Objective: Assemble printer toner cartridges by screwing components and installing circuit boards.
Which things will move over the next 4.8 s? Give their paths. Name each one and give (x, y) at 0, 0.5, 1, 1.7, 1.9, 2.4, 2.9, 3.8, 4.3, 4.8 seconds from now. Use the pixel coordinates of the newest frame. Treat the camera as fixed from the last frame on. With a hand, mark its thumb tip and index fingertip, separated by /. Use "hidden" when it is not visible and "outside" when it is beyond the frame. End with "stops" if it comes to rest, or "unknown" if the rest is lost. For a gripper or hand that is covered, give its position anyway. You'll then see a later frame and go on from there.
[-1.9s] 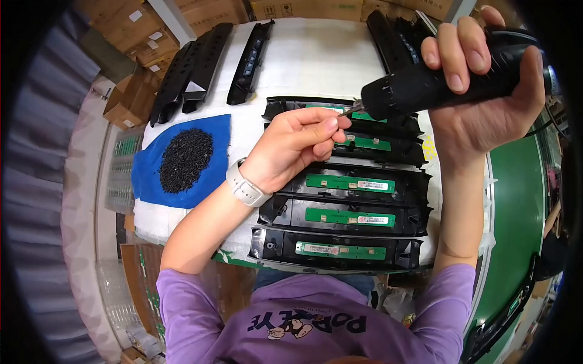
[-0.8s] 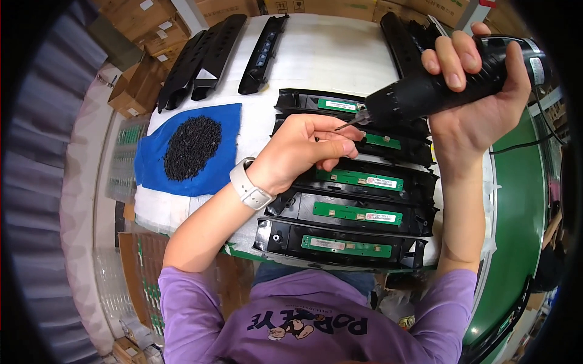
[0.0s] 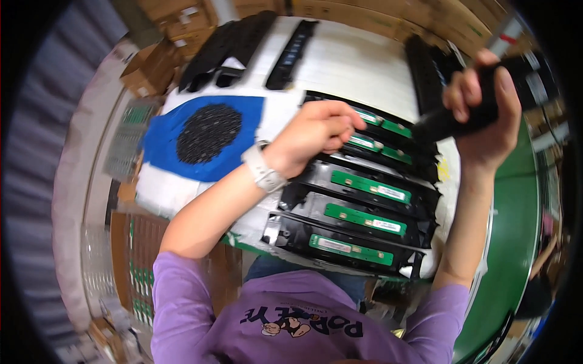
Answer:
black electric screwdriver: (483, 98) (475, 105) (467, 84) (454, 85) (442, 78) (467, 87) (481, 116) (442, 74) (426, 74) (418, 76)
left hand: (350, 123)/(361, 128) (365, 135)/(377, 142) (349, 110)/(368, 108) (352, 120)/(364, 118) (351, 121)/(364, 120) (353, 92)/(365, 96) (361, 130)/(370, 127) (316, 102)/(330, 96) (322, 106)/(336, 99) (320, 98)/(331, 108)
right hand: (507, 81)/(472, 47) (509, 87)/(482, 61) (460, 62)/(444, 51) (437, 49)/(430, 54) (427, 58)/(422, 70) (450, 65)/(443, 70) (536, 110)/(507, 78) (436, 60)/(416, 47) (398, 65)/(394, 56) (378, 72)/(382, 71)

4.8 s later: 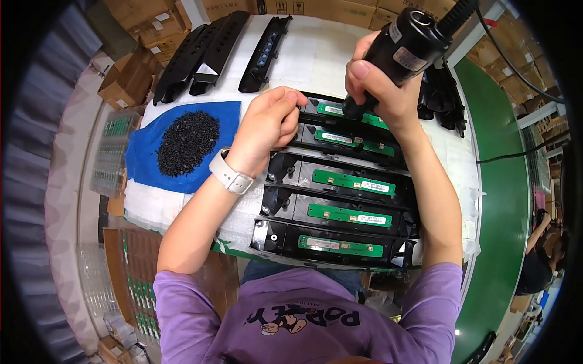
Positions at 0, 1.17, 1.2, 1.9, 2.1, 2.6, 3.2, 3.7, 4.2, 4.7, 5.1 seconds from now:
black electric screwdriver: (394, 64) (445, 94) (446, 94) (376, 44) (367, 43) (387, 45) (416, 62) (433, 72) (401, 43) (362, 41) (343, 37)
left hand: (294, 94)/(306, 103) (335, 136)/(328, 137) (335, 137)/(328, 138) (273, 90)/(282, 81) (273, 89)/(283, 81) (295, 88)/(304, 99) (325, 124)/(328, 122) (322, 110)/(329, 118) (291, 80)/(302, 90) (274, 83)/(288, 80) (280, 85)/(292, 95)
right hand: (351, 64)/(356, 61) (504, 78)/(465, 46) (503, 77)/(462, 45) (350, 29)/(340, 22) (337, 34)/(331, 26) (396, 22)/(362, 10) (463, 39)/(405, 12) (491, 52)/(445, 20) (418, 10)/(379, 5) (341, 23)/(333, 21) (314, 26)/(318, 40)

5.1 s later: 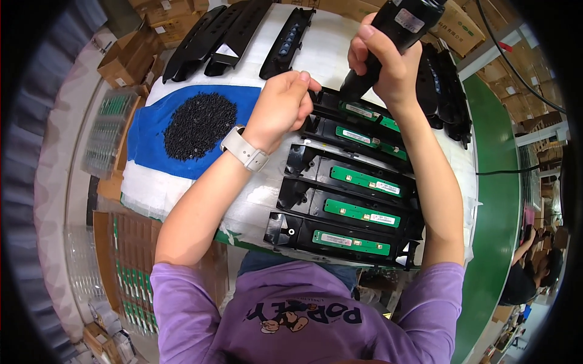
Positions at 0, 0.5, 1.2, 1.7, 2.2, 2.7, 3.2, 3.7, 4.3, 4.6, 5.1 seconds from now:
black electric screwdriver: (387, 44) (440, 63) (483, 130) (476, 130) (478, 105) (469, 103) (460, 100) (492, 134) (484, 144) (482, 143) (480, 132)
left hand: (308, 77)/(318, 89) (332, 91)/(334, 97) (362, 138)/(360, 139) (364, 139)/(363, 143) (315, 88)/(327, 84) (335, 99)/(339, 108) (345, 111)/(344, 115) (362, 133)/(363, 125) (365, 148)/(362, 142) (362, 141)/(360, 136) (371, 167)/(375, 131)
right hand: (363, 28)/(361, 41) (436, 39)/(415, 31) (531, 136)/(512, 100) (520, 120)/(503, 95) (489, 88)/(480, 86) (469, 77)/(463, 86) (453, 80)/(447, 89) (537, 134)/(526, 116) (532, 143)/(510, 108) (529, 141)/(526, 126) (496, 122)/(479, 106)

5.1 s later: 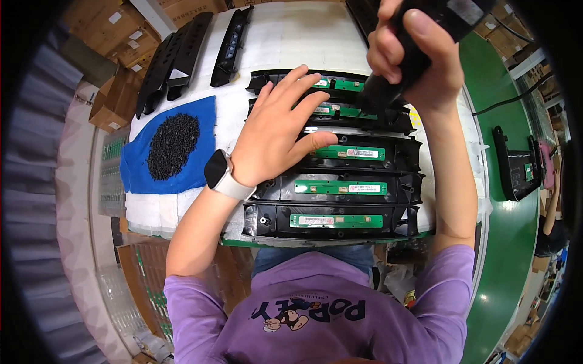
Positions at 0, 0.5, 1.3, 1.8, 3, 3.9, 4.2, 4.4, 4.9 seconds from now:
black electric screwdriver: (422, 47) (406, 45) (406, 46) (412, 50) (416, 49) (385, 49) (405, 48) (402, 49) (395, 51)
right hand: (436, 26)/(406, 18) (389, 20)/(372, 15) (442, 35)/(417, 28) (446, 20)/(404, 13) (458, 37)/(432, 27) (355, 29)/(354, 34) (439, 26)/(418, 24) unknown

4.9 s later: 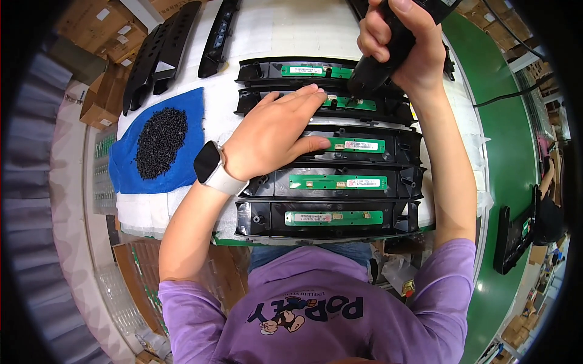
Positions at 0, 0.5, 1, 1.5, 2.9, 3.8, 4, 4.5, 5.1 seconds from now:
black electric screwdriver: (399, 36) (387, 36) (412, 37) (463, 37) hidden (429, 54) (422, 43) (379, 24) (366, 30)
small black screw: hidden hidden hidden hidden (297, 95) (292, 106) (277, 114) (299, 111) (289, 117)
right hand: (454, 28)/(423, 16) (356, 16)/(361, 32) (371, 40)/(360, 20) (498, 46)/(416, 6) unknown

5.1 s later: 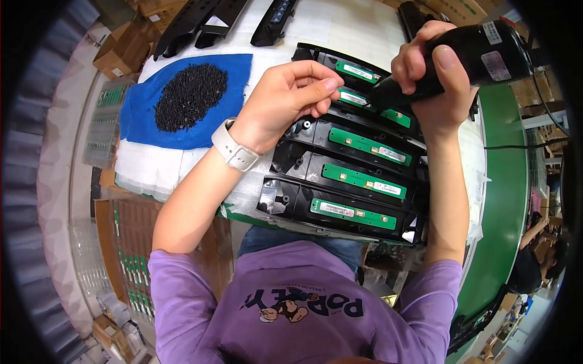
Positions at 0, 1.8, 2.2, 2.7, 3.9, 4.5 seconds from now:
black electric screwdriver: (451, 66) (516, 105) (487, 85) (414, 27) (479, 72) (498, 109)
left hand: (335, 82)/(342, 84) (337, 123)/(340, 122) (350, 109)/(350, 106) (286, 52)/(300, 48) (324, 79)/(329, 91) (339, 84)/(342, 103)
right hand: (444, 57)/(418, 30) (526, 82)/(489, 52) (534, 66)/(502, 34) (373, 9)/(373, 1) (504, 68)/(470, 33) (555, 128)/(525, 67)

